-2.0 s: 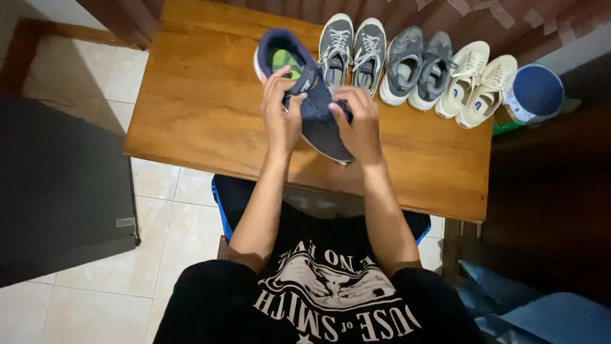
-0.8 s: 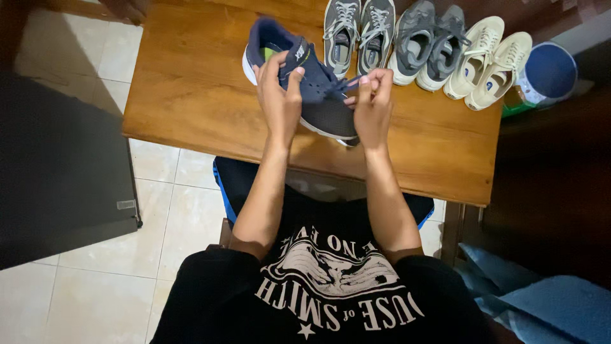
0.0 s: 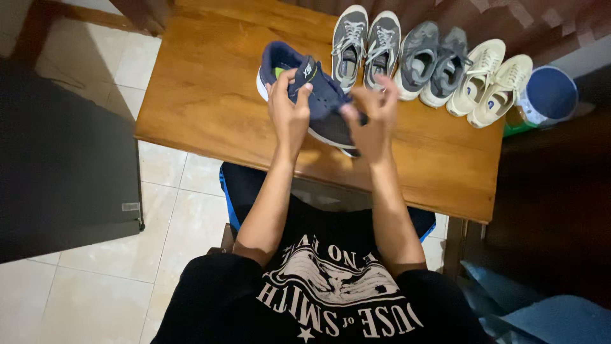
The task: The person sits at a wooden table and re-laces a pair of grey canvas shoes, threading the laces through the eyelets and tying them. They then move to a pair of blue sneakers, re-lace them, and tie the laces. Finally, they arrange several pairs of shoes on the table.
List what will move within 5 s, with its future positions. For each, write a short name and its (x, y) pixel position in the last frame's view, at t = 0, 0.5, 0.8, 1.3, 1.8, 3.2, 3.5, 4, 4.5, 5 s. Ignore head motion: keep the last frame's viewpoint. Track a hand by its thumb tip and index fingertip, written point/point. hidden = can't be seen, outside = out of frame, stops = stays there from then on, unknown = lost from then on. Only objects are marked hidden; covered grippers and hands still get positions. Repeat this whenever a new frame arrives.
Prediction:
navy blue sneaker: (315, 97) (313, 95) (311, 95) (312, 98) (312, 96) (303, 95) (306, 98) (304, 103) stops
navy shoelace: (344, 99) (353, 96) (336, 100) (337, 102) (344, 99) (331, 103) (347, 94) (341, 100) (354, 101) (340, 108)
left hand: (308, 85)/(302, 74) (299, 81)/(291, 71) (300, 83)/(294, 73) (304, 87)/(297, 76) (301, 85)/(293, 75) (292, 86)/(284, 74) (290, 86)/(282, 75) (292, 89)/(285, 78) (290, 93)/(281, 81) (296, 97)/(289, 87)
right hand: (347, 107)/(357, 92) (376, 91)/(386, 78) (333, 105)/(340, 102) (333, 106)/(342, 101) (351, 104)/(355, 90) (333, 104)/(338, 102) (371, 90)/(376, 81) (339, 101)/(347, 98) (386, 94)/(388, 94) (340, 110)/(346, 109)

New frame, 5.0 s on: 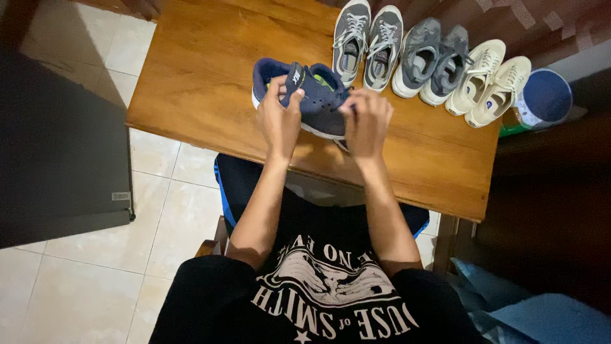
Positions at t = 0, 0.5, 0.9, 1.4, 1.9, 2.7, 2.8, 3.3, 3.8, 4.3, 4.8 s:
navy blue sneaker: (307, 102) (309, 101) (312, 109) (312, 107) (308, 103) (311, 106) (311, 105) (309, 104) (264, 107) (259, 115) (242, 110)
navy shoelace: (344, 103) (339, 107) (374, 119) (343, 109) (347, 109) (336, 115) (341, 116) (354, 130) (345, 146) (347, 120) (297, 103)
left hand: (298, 91)/(291, 80) (300, 94)/(291, 82) (293, 98)/(284, 89) (292, 98)/(282, 89) (288, 98)/(279, 91) (295, 101)/(284, 93) (293, 101)/(283, 92) (290, 97)/(281, 91) (251, 100)/(242, 95) (255, 112)/(246, 103) (314, 125)/(288, 76)
right hand: (344, 105)/(350, 103) (332, 114)/(338, 110) (393, 103)/(401, 101) (340, 116)/(346, 113) (347, 116)/(358, 102) (332, 121)/(339, 115) (343, 113)/(349, 109) (369, 107)/(373, 98) (337, 137)/(345, 116) (343, 127)/(346, 123) (311, 106)/(310, 99)

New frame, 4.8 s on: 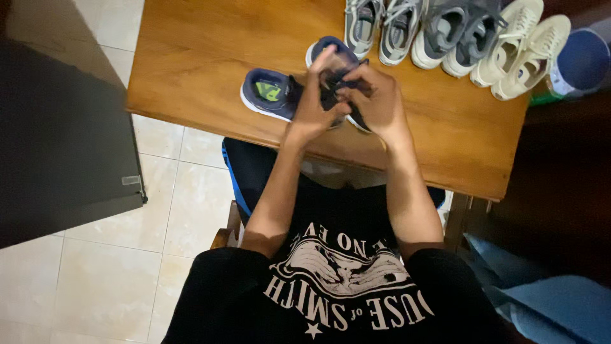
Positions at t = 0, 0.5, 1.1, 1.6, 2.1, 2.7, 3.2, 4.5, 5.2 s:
navy blue sneaker: (284, 97) (284, 97) (284, 97) (284, 97) (293, 85) (298, 99) (278, 90) (342, 40) (335, 89)
navy blue sneaker: (342, 72) (342, 72) (342, 72) (342, 72) (342, 72) (342, 72) (342, 72) (385, 144) (385, 162)
navy shoelace: (334, 84) (305, 77) (302, 78) (293, 92) (292, 98) (282, 113) (274, 107) (329, 44) hidden
navy shoelace: (371, 76) (371, 76) (371, 76) (371, 76) (371, 76) (371, 76) (371, 76) (392, 133) (392, 161)
left hand: (351, 110)/(328, 54) (270, 61)/(280, 65) (288, 69)/(298, 52) (271, 105)/(280, 77) (284, 98)/(283, 87) (267, 140)/(271, 128) (276, 119)/(261, 115) (339, 78)/(316, 52) (347, 154)/(351, 127)
right hand: (348, 88)/(348, 81) (330, 89)/(334, 83) (307, 86)/(309, 72) (304, 94)/(307, 89) (300, 110)/(297, 97) (304, 114)/(297, 105) (291, 102)/(280, 98) (374, 156)/(370, 153) (396, 157)/(389, 141)

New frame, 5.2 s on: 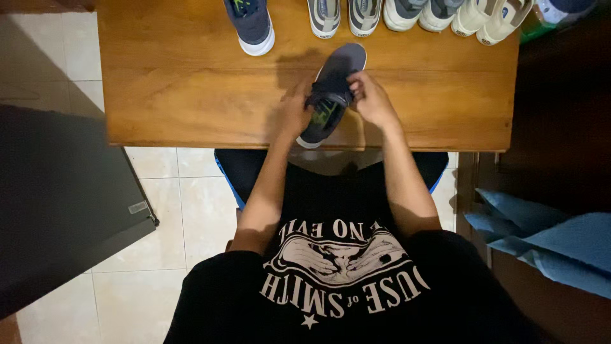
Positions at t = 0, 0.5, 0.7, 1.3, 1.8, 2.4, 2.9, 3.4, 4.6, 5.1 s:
navy blue sneaker: (331, 95) (328, 106) (326, 104) (329, 103) (332, 104) (325, 104) (325, 103) (335, 92) (315, 87) (313, 96)
navy shoelace: (334, 90) (335, 97) (333, 99) (342, 86) (340, 48) (330, 76) (326, 82) (333, 76) (325, 98) (318, 99)
left hand: (310, 105)/(308, 74) (305, 113)/(307, 82) (305, 111)/(315, 89) (315, 109)/(308, 83) (336, 102)/(332, 89) (321, 69)/(321, 67) (318, 68)/(319, 65) (344, 104)/(321, 78) (294, 55)/(304, 23) (294, 47)/(312, 17)
right hand: (361, 98)/(349, 83) (350, 94)/(347, 89) (347, 99)/(345, 99) (347, 69)/(349, 70) (358, 66)/(361, 47) (331, 107)/(330, 92) (327, 100)/(329, 90) (344, 72)/(348, 70) (325, 87)/(330, 58) (337, 96)/(335, 86)

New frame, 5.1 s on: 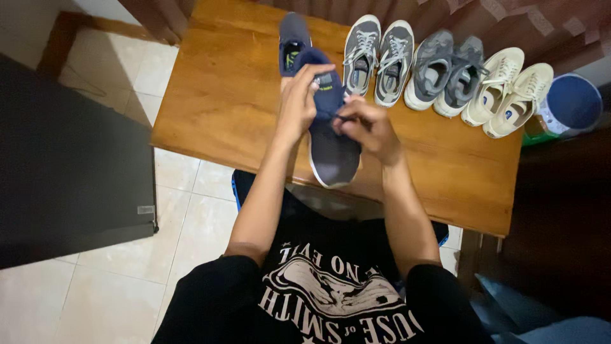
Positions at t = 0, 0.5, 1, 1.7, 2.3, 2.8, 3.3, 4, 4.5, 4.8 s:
navy blue sneaker: (327, 119) (299, 93) (299, 95) (310, 106) (299, 108) (290, 96) (310, 102) (304, 102) (302, 85) (314, 84)
navy shoelace: (334, 117) (355, 105) (318, 98) (329, 103) (333, 90) (341, 91) (312, 99) (309, 102) (335, 97) (354, 92)
left hand: (311, 87)/(329, 67) (277, 68)/(288, 47) (279, 72)/(287, 53) (302, 85)/(311, 70) (272, 82)/(276, 61) (268, 79)/(268, 55) (293, 81)/(285, 59) (287, 80)/(285, 67) (285, 58)/(286, 44) (289, 53)/(290, 40)
right hand: (342, 128)/(341, 121) (387, 90)/(386, 69) (330, 99)/(327, 97) (331, 106)/(330, 102) (379, 93)/(371, 95) (378, 71)/(373, 81) (311, 106)/(317, 99) (310, 113)/(316, 104) (363, 101)/(355, 109) (390, 98)/(379, 94)

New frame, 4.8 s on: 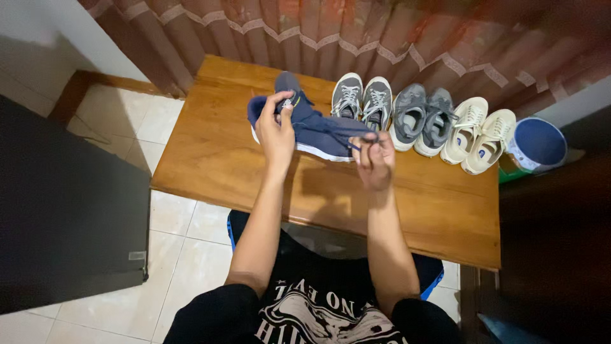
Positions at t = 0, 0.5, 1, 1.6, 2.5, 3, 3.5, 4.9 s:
navy blue sneaker: (309, 130) (300, 131) (304, 126) (310, 127) (292, 132) (293, 132) (300, 151) (298, 137)
navy shoelace: (346, 138) (371, 135) (325, 130) (316, 135) (342, 153) (317, 146) (308, 153) (330, 129)
left hand: (288, 103)/(289, 92) (276, 108)/(277, 96) (282, 115)/(281, 106) (285, 127)/(281, 116) (265, 119)/(261, 108) (267, 128)/(264, 117) (285, 127)/(282, 115) (279, 113)/(283, 102)
right hand: (378, 143)/(368, 139) (431, 126)/(436, 122) (330, 137)/(336, 128) (317, 139)/(323, 134) (382, 161)/(370, 147) (355, 134)/(364, 131) (308, 155)/(313, 149) (355, 132)/(353, 115)

